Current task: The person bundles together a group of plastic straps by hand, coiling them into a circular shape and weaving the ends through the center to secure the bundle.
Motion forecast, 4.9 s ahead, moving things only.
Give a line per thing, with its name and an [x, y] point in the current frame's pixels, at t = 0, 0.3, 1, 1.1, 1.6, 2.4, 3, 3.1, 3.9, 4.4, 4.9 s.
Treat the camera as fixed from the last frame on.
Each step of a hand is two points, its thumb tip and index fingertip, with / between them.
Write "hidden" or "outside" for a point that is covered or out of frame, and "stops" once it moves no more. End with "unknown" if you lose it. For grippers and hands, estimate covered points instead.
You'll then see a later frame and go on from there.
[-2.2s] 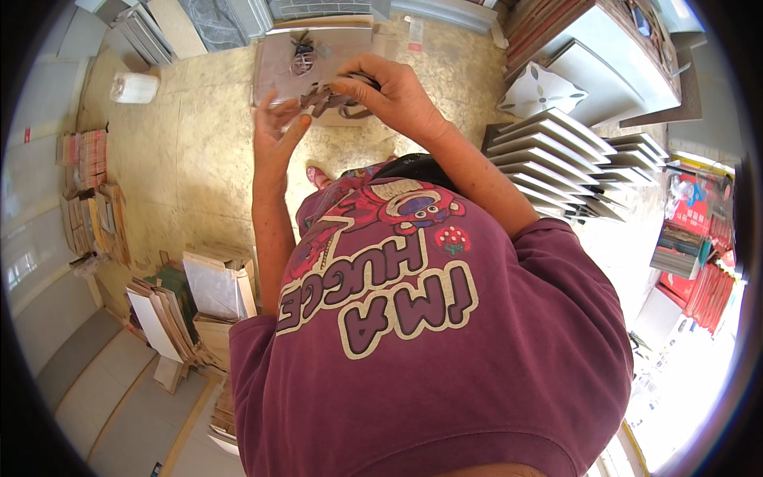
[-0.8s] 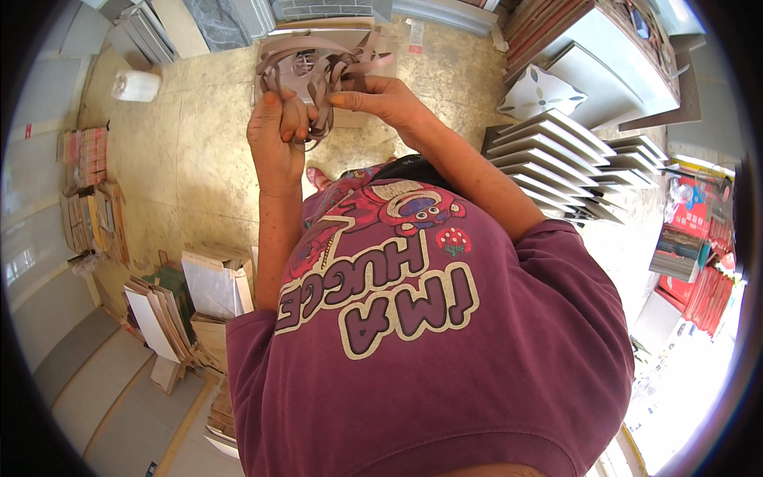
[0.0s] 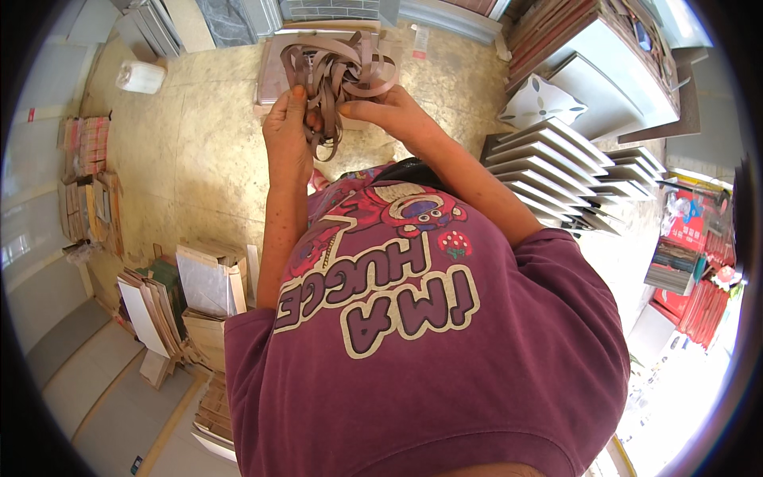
bundle of brown plastic straps: [329, 81] [320, 87] [354, 92] [354, 90] [360, 97] [355, 93] [351, 81] [345, 85] [345, 107] [328, 101] [337, 106]
left hand: [297, 89]/[313, 91] [284, 95]/[300, 96] [318, 92]/[332, 96] [317, 92]/[328, 98] [335, 114]/[345, 111] [340, 114]/[344, 114] [368, 100]/[360, 65] [351, 98]/[349, 73] [324, 107]/[317, 91] [354, 113]/[311, 78] [332, 113]/[305, 86]
right hand: [344, 109]/[336, 90] [366, 94]/[343, 95] [362, 101]/[358, 107] [361, 104]/[355, 105] [358, 105]/[352, 96] [350, 92]/[347, 87] [362, 91]/[369, 83] [359, 92]/[367, 88] [355, 81]/[358, 82] [342, 101]/[347, 98] [377, 63]/[355, 69]

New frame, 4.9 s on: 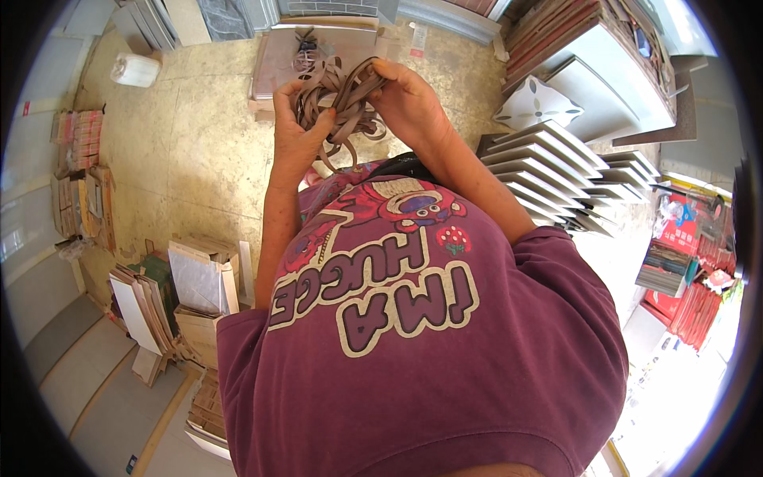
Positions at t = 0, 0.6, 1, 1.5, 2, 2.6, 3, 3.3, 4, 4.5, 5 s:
bundle of brown plastic straps: [339, 105] [331, 130] [347, 145] [355, 138] [356, 142] [358, 145] [359, 146] [343, 148] [349, 135] [355, 139] [339, 141]
left hand: [333, 111]/[307, 83] [348, 136]/[329, 85] [364, 148]/[355, 120] [353, 141]/[347, 117] [370, 151]/[368, 115] [379, 163]/[363, 130] [361, 133]/[365, 125] [339, 128]/[343, 120] [339, 123]/[347, 116] [344, 126]/[350, 123] [329, 120]/[333, 114]
right hand: [382, 62]/[359, 68] [335, 121]/[347, 116] [346, 120]/[344, 121] [350, 110]/[366, 124] [354, 136]/[362, 133] [361, 105]/[359, 124] [353, 102]/[356, 114] [349, 130]/[352, 123] [340, 110]/[342, 105] [352, 108]/[351, 110] [340, 120]/[345, 121]

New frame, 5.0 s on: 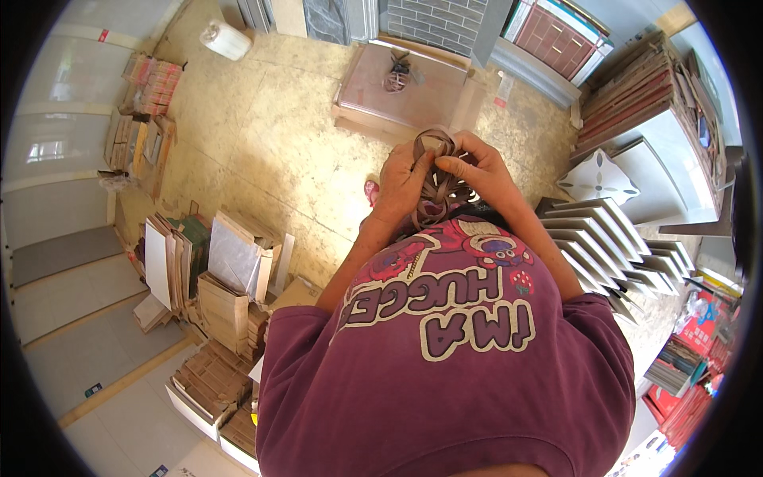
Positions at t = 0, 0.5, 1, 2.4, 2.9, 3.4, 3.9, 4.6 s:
bundle of brown plastic straps: [439, 176] [444, 176] [465, 105] [396, 142] [402, 159] [405, 85] stops
left hand: [432, 153]/[434, 149] [436, 159]/[437, 151] [393, 127]/[383, 99] [381, 161]/[400, 159] [386, 154]/[393, 151] [387, 112]/[390, 115] [373, 109]/[369, 105] [432, 90]/[448, 106]
right hand: [444, 158]/[447, 159] [444, 160]/[448, 154] [521, 99]/[507, 107] [448, 176]/[451, 145] [458, 166]/[468, 145] [440, 162]/[447, 155] [453, 119]/[450, 124] [424, 80]/[450, 74]

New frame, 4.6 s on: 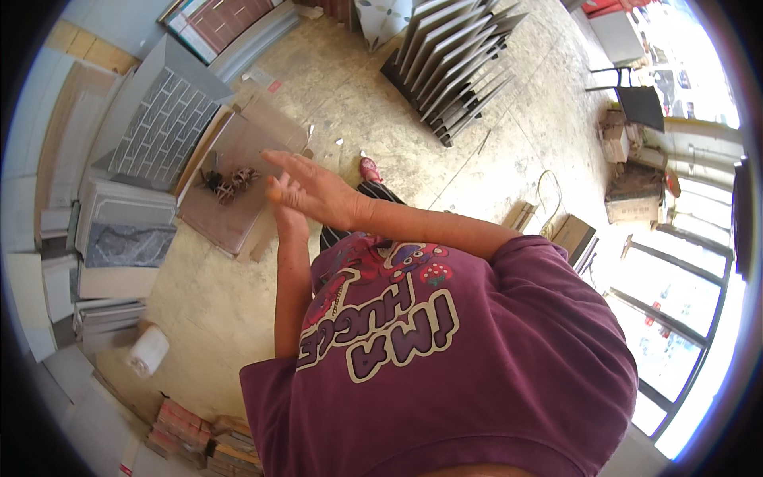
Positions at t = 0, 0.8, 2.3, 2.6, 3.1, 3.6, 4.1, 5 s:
left hand: [270, 174]/[287, 158] [338, 182]/[342, 179] [459, 114]/[452, 115] [471, 120]/[464, 120] [500, 127]/[493, 125] [519, 105]/[508, 103] [530, 93]/[522, 92] [545, 81]/[540, 82]
right hand: [277, 197]/[269, 159] [481, 190]/[482, 185] [496, 248]/[489, 252] [534, 240]/[527, 241] [552, 219]/[545, 220] [569, 205]/[563, 206] [573, 189]/[569, 191] [607, 134]/[602, 136]

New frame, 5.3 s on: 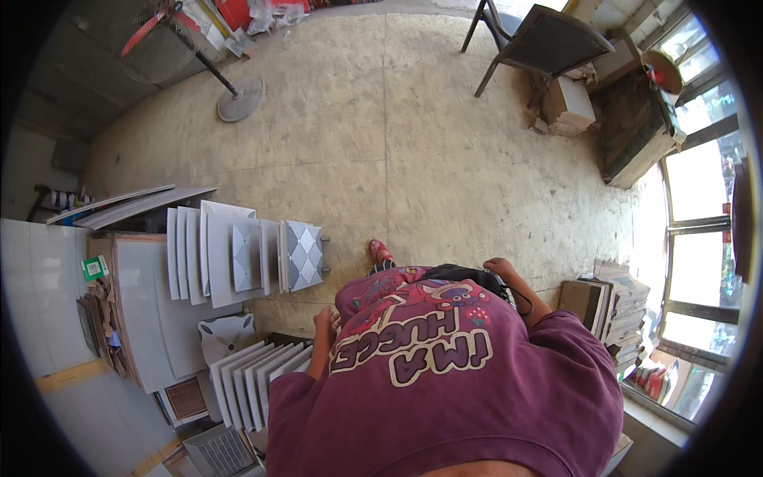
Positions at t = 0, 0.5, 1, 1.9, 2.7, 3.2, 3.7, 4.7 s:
left hand: [327, 306]/[328, 305] [305, 229]/[306, 231] [319, 190]/[319, 192] [293, 99]/[292, 107] [303, 57]/[303, 65] [289, 50]/[290, 59] [273, 29]/[273, 35] [274, 10]/[274, 16]
right hand: [485, 264]/[483, 266] [473, 235]/[475, 237] [475, 132]/[475, 138] [442, 72]/[444, 78] outside/[415, 3] outside outside outside

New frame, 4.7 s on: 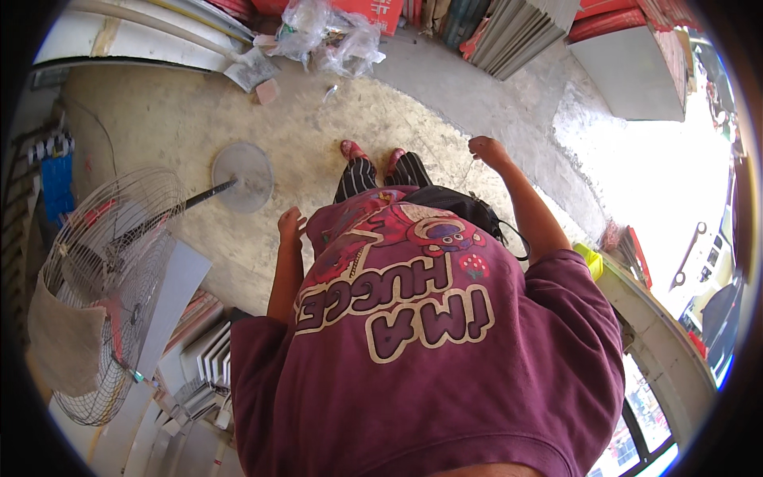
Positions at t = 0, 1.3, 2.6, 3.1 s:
left hand: [296, 209]/[295, 206] [309, 116]/[308, 117] [316, 106]/[315, 108] [318, 80]/[313, 76]
right hand: [471, 144]/[472, 150] [416, 92]/[418, 93] [401, 136]/[409, 148] [374, 121]/[376, 126]

